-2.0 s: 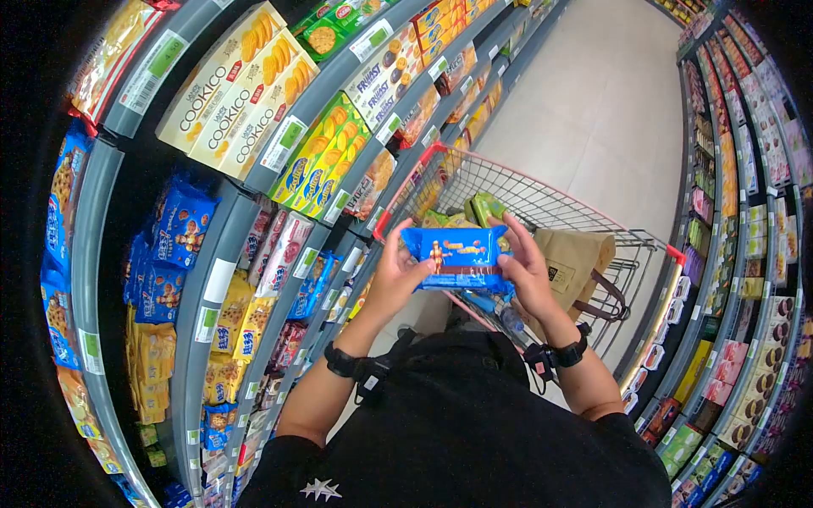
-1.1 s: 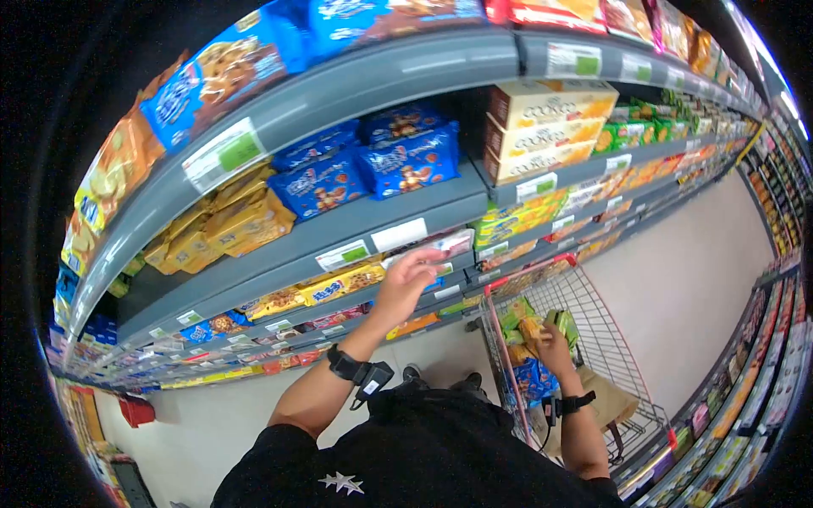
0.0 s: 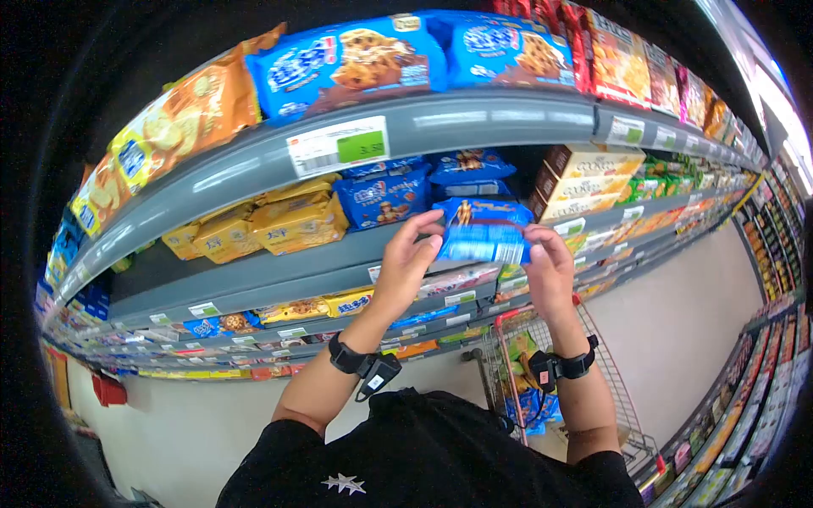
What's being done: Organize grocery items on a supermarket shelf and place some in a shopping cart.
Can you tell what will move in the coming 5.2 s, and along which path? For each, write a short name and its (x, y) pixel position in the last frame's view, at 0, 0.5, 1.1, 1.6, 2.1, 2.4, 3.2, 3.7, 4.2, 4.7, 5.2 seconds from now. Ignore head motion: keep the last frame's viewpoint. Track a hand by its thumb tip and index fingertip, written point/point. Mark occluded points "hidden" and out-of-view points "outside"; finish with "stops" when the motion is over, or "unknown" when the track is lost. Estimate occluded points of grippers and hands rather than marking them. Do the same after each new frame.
blue cookie packet: (484, 231) (547, 309) (568, 402) (544, 402) (478, 388) hidden hidden hidden hidden hidden hidden
yellow cracker packet: (300, 224) (300, 224) (300, 224) (300, 224) (300, 224) (300, 224) (300, 270) (297, 305) (323, 324) (446, 367) (534, 379)
left hand: (448, 248)/(441, 214) (528, 308)/(514, 263) (556, 388)/(547, 392) (506, 382)/(506, 377) (339, 337)/(343, 323) (249, 292)/(242, 263) (241, 298)/(236, 258) (251, 321)/(233, 290) (277, 338)/(258, 294) (393, 339)/(413, 350) (502, 382)/(499, 382)
right hand: (533, 253)/(531, 240) (574, 320)/(588, 313) (572, 411)/(575, 405) (557, 399)/(559, 406) (465, 338)/(461, 338) (337, 264)/(340, 229) (309, 282)/(323, 240) (299, 321)/(310, 304) (342, 339)/(351, 322) (462, 382)/(471, 354) (551, 381)/(547, 377)

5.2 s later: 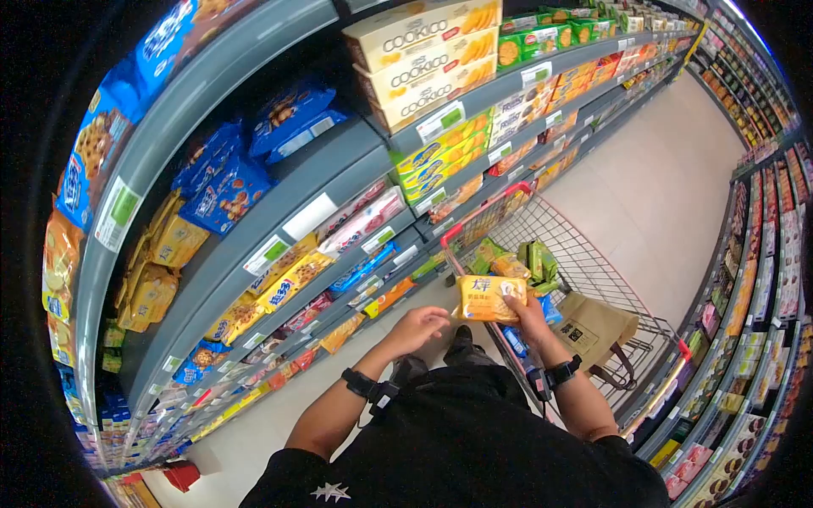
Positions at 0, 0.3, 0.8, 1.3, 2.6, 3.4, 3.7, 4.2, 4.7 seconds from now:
yellow cracker packet: (492, 298) (516, 289) (502, 285) stops
blue cookie packet: (229, 196) (229, 196) (229, 196) (229, 196) (380, 256) (509, 301) (511, 283) (468, 262) (468, 262)
left hand: (442, 319)/(445, 318) (434, 304)/(439, 296) (322, 296)/(322, 276) (200, 266)/(181, 237) (322, 298)/(293, 256) (474, 321)/(476, 306) (439, 308)/(439, 284) (217, 192)/(202, 168) (177, 188)/(176, 158)
right hand: (507, 297)/(504, 292) (524, 294)/(528, 289) (482, 260)/(492, 241) (258, 228)/(248, 178) (397, 285)/(397, 237) (533, 303)/(529, 299) (523, 281)/(527, 287) (516, 278)/(517, 275) (481, 291)/(481, 290)

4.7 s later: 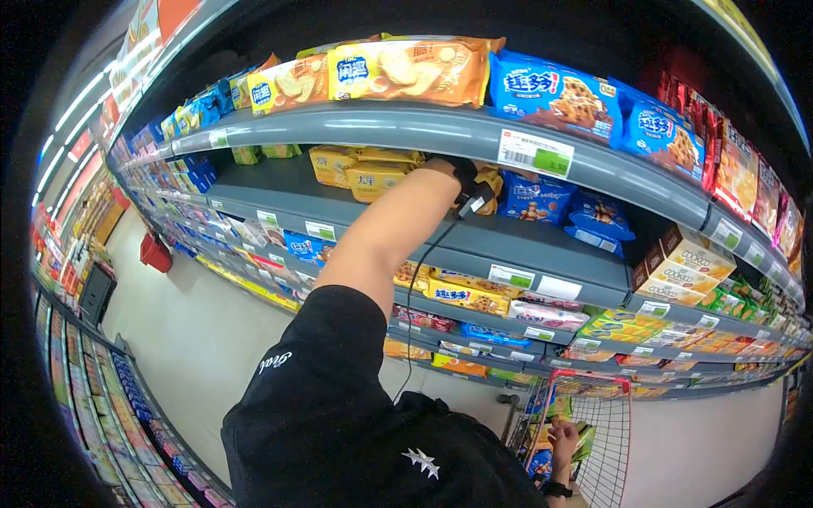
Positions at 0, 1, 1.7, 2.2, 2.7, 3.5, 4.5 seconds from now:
blue cookie packet: hidden (546, 405) (553, 433) (555, 431) (573, 453) hidden hidden
left hand: (540, 182)/(544, 160) (546, 412)/(584, 379) (596, 431)/(607, 390) (596, 435)/(611, 397) (568, 428)/(580, 417) (462, 346)/(474, 333) (343, 197)/(338, 167)
right hand: (559, 424)/(559, 424) (577, 406)/(584, 386) (594, 455)/(618, 440) (600, 454)/(622, 442) (595, 453)/(595, 453) (542, 366)/(555, 347) (382, 211)/(411, 179)

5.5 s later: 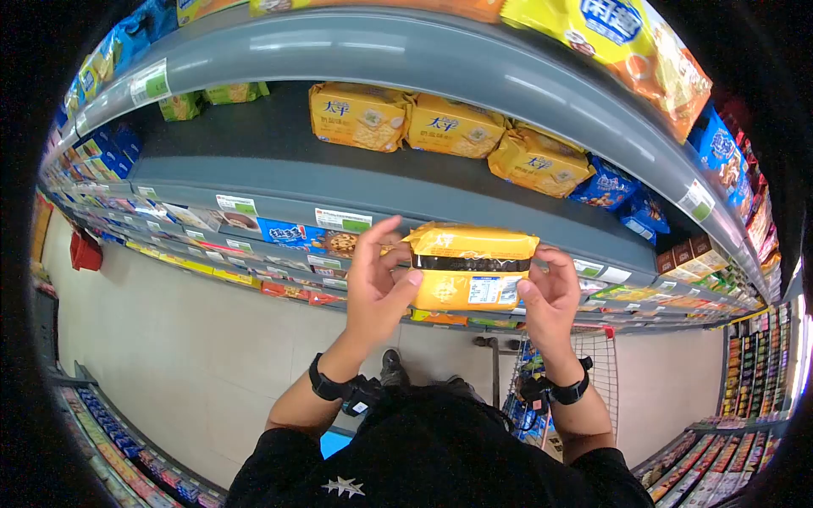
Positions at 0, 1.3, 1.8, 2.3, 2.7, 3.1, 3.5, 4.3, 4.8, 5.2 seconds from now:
yellow cracker packet: (471, 267) (584, 406) (575, 414) hidden hidden hidden hidden hidden hidden hidden
blue cookie packet: (648, 210) (648, 210) (648, 210) (648, 210) (648, 210) (641, 208) (641, 209) (588, 316) (597, 356) (627, 389)
left hand: (424, 273)/(406, 224) (587, 401)/(586, 395) (580, 396)/(580, 390) (566, 378)/(568, 371) (640, 381)/(644, 352) outside/(745, 456) outside/(751, 456) (591, 310)/(586, 295) (597, 357)/(598, 337) (616, 388)/(636, 385)
right hand: (519, 284)/(536, 253) (591, 413)/(585, 412) (581, 419)/(568, 418) (586, 399)/(572, 405) (639, 308)/(647, 291) (639, 230)/(655, 187) (638, 230)/(653, 194) (596, 337)/(620, 293) (617, 377)/(621, 350) (632, 400)/(648, 396)

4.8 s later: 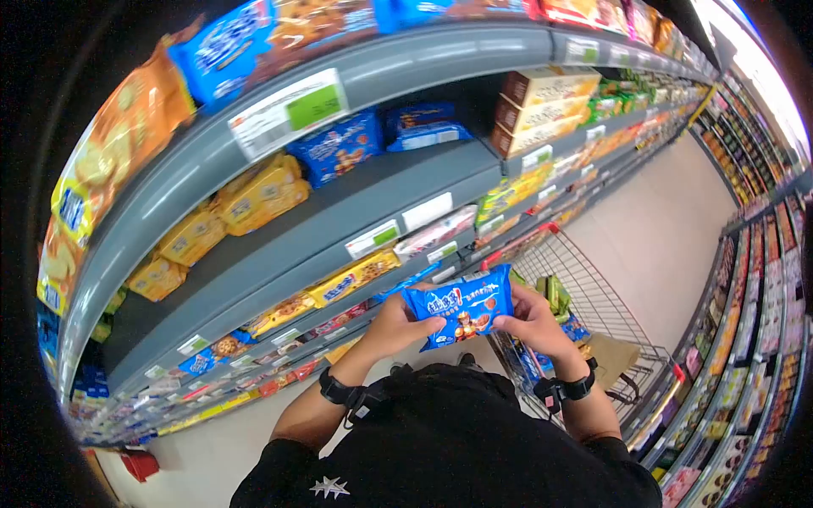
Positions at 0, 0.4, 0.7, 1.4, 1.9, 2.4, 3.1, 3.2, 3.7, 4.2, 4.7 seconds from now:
blue cookie packet: (461, 307) (522, 320) (541, 315) (549, 324) (536, 302) hidden hidden hidden hidden hidden (526, 261)
yellow cracker packet: (263, 197) (263, 197) (263, 197) (263, 197) (263, 197) (263, 197) (254, 207) (256, 207) (252, 227) (262, 270) (416, 282)
left hand: (437, 322)/(436, 293) (508, 330)/(524, 319) (546, 317)/(557, 297) (516, 321)/(512, 305) (493, 323)/(491, 308) (379, 303)/(375, 282) (226, 257)/(199, 227) (227, 259)/(199, 227) (208, 280)/(190, 246) (232, 320)/(198, 290) (362, 300)/(358, 266)
right hand: (492, 322)/(487, 283) (554, 325)/(568, 312) (581, 318)/(592, 303) (565, 314)/(564, 322) (550, 297)/(551, 303) (491, 264)/(487, 246) (275, 218)/(278, 173) (273, 218)/(279, 172) (265, 228)/(266, 206) (290, 287)/(297, 263) (461, 327)/(452, 260)

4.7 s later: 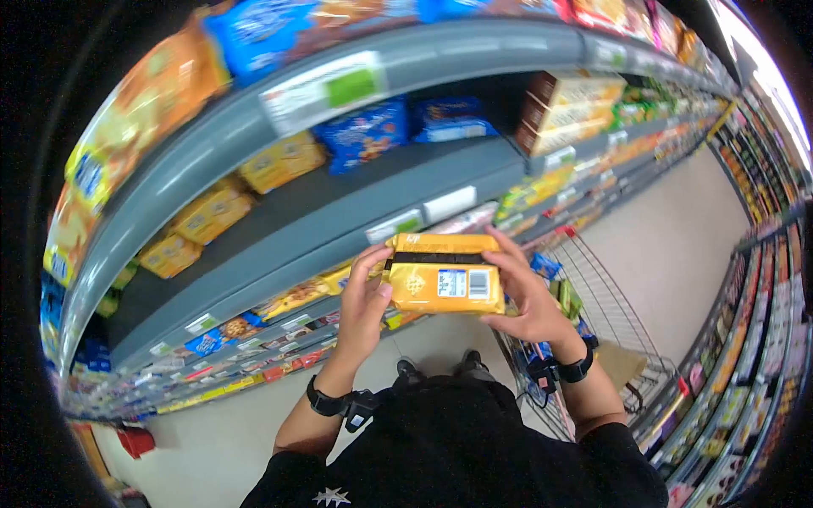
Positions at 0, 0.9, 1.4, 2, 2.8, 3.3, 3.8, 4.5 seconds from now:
yellow cracker packet: (443, 273) (564, 304) (546, 313) stops
left hand: (388, 286)/(387, 251) (523, 288)/(523, 258) (462, 443)/(278, 209) (176, 372)/(53, 212) unknown
right hand: (485, 321)/(483, 253) (574, 302)/(573, 309) (564, 302)/(570, 302) unknown

